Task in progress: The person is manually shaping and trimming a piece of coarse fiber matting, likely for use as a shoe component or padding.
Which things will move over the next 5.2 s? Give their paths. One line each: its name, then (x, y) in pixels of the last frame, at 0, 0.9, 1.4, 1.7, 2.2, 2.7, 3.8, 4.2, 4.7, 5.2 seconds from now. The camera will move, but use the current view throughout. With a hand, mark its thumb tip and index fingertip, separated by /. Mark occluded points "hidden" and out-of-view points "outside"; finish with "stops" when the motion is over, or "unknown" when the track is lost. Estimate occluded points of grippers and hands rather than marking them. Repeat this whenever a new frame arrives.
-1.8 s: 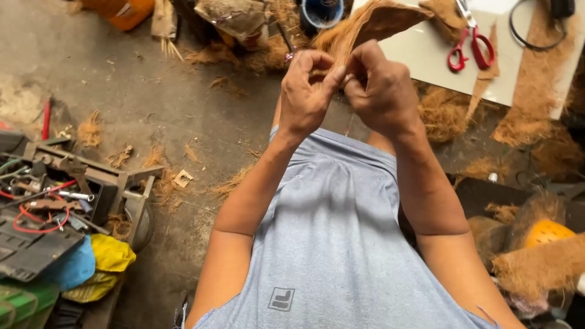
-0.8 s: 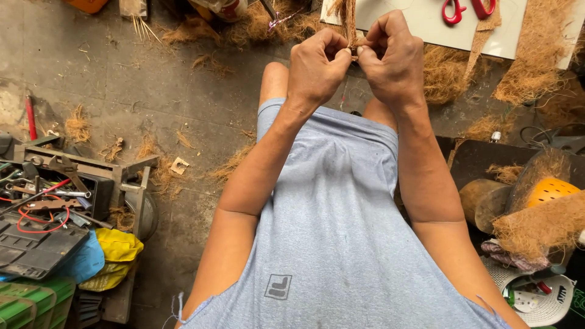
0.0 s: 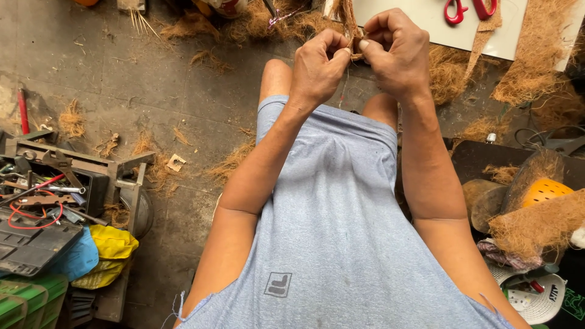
large cut coconut fiber mat: (349, 24) (346, 27) (358, 31) (359, 25) (354, 30) (375, 25) (354, 42) (338, 44) (342, 46) (339, 53)
left hand: (345, 50)/(346, 55) (347, 47)/(339, 57) (347, 51)/(346, 60) (356, 47)/(355, 39) (345, 58)/(346, 51) (341, 72)/(347, 50) (359, 74)/(364, 61) (337, 72)/(355, 60) (353, 84)/(368, 72) (346, 88)/(359, 81)
right hand: (364, 41)/(365, 31) (367, 49)/(368, 42) (375, 42)/(372, 43) (368, 54)/(364, 60) (373, 60)/(377, 52) (371, 69)/(364, 69) (369, 72)/(383, 59) (393, 51)/(390, 53) (364, 44)/(383, 28) (391, 32)/(385, 48)

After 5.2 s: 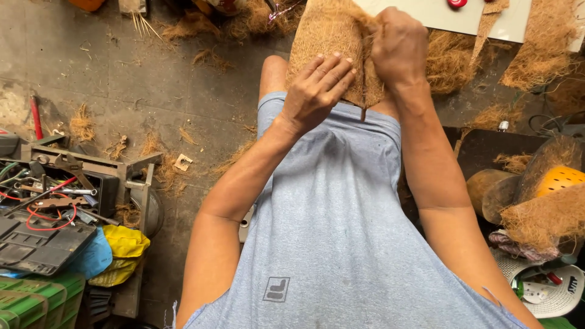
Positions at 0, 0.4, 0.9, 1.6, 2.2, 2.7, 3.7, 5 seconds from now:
large cut coconut fiber mat: (334, 44) (350, 47) (360, 52) (369, 50) (364, 55) (342, 56) (390, 61) (423, 68)
left hand: (341, 80)/(355, 71) (345, 76)/(358, 67) (340, 78)/(355, 71) (315, 70)/(323, 64) (304, 74)/(309, 66) (298, 74)/(301, 64) (310, 88)/(315, 65) (330, 88)/(338, 76)
right hand: (387, 19)/(381, 37) (402, 16)/(404, 30) (411, 17)/(420, 17) (474, 7)/(478, 33) (485, 17)/(483, 33) (449, 53)/(470, 36) (330, 109)/(348, 86) (378, 98)/(383, 83)

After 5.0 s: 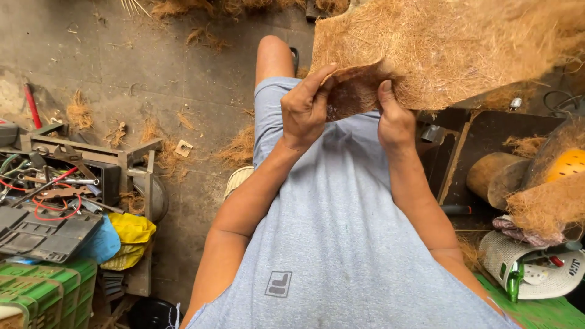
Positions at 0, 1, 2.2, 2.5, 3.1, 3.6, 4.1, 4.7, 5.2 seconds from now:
large cut coconut fiber mat: (430, 55) (370, 55) (361, 71) (356, 74) (367, 72) (348, 69) (313, 55) (311, 19) (299, 4)
left hand: (327, 80)/(335, 67) (315, 102)/(318, 94) (233, 96)/(232, 89) (228, 107)/(224, 102) (275, 64)/(259, 51) (230, 63)/(223, 60) (196, 58)/(173, 80) (168, 32)/(168, 32) (199, 28)/(200, 35)
right hand: (380, 88)/(386, 69) (404, 82)/(408, 69) (415, 87)/(424, 82) (417, 91)/(426, 84) (407, 82)/(411, 75) (431, 78)/(437, 89) (450, 41)/(466, 25) outside outside

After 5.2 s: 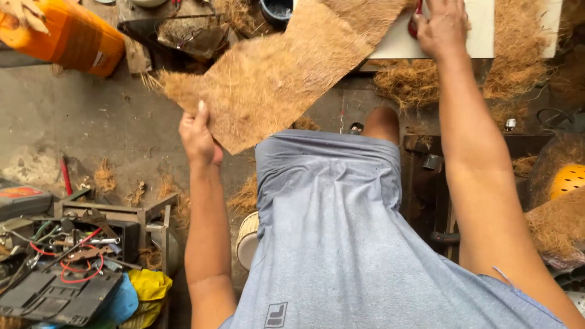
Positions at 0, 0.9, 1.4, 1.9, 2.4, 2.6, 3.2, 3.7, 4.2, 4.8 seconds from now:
large cut coconut fiber mat: (283, 73) (297, 94) (297, 86) (373, 18) (358, 57) (360, 5) stops
red-handled scissors: (418, 18) (457, 10) stops
left hand: (204, 102)/(205, 107) (248, 158)/(241, 144) (219, 145)/(211, 136) (415, 58)/(439, 29) (369, 130)/(387, 112) (360, 128)/(367, 97) (412, 192)/(427, 172) (409, 190)/(422, 169) (429, 191)/(443, 184) (505, 202)/(510, 196)
right hand: (419, 15)/outside (368, 16)/(370, 18) (401, 3)/outside unknown

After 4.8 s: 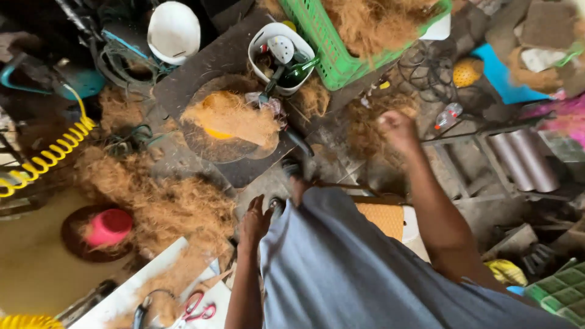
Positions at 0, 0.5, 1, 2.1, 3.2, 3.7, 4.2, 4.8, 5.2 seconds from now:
loose bundle of coconut fiber: (375, 16) (375, 16) outside outside (367, 1) outside (369, 11) (256, 202) (216, 265)
left hand: (274, 210)/(265, 197) (355, 118)/(351, 87) outside outside (410, 19)/(414, 4) (410, 24)/outside (355, 10)/(353, 9) (238, 213)/(230, 225) (199, 303)/(200, 316)
right hand: (378, 121)/(381, 115) (468, 38)/(491, 23) outside outside outside outside outside (239, 204)/(228, 201) (208, 300)/(197, 302)

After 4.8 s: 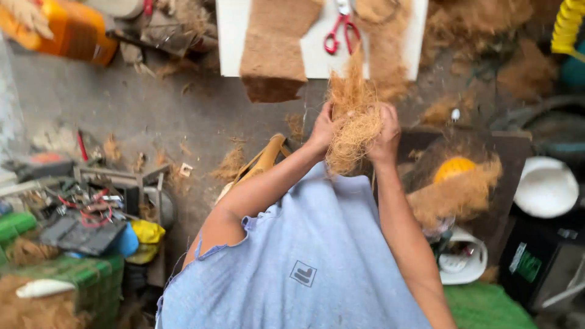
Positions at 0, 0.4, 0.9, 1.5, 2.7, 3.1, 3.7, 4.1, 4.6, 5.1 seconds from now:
loose bundle of coconut fiber: (352, 119) (271, 61) (234, 65) (221, 73) (233, 34) (244, 42) (252, 32) (253, 29) (253, 30) (259, 27)
red-handled scissors: (343, 26) (343, 26) (343, 26) (283, 7) outside stops
left hand: (356, 117)/(341, 101) (268, 62)/(255, 60) (224, 72)/(217, 82) (204, 75)/(199, 91) unknown
right hand: (365, 119)/(370, 106) (274, 77)/(273, 64) (248, 37)/(252, 38) (273, 20)/(279, 13) (242, 16)/(246, 15) (244, 40)/(247, 38) (244, 36)/(248, 37) (246, 36)/(250, 38) (250, 28)/(250, 31) outside

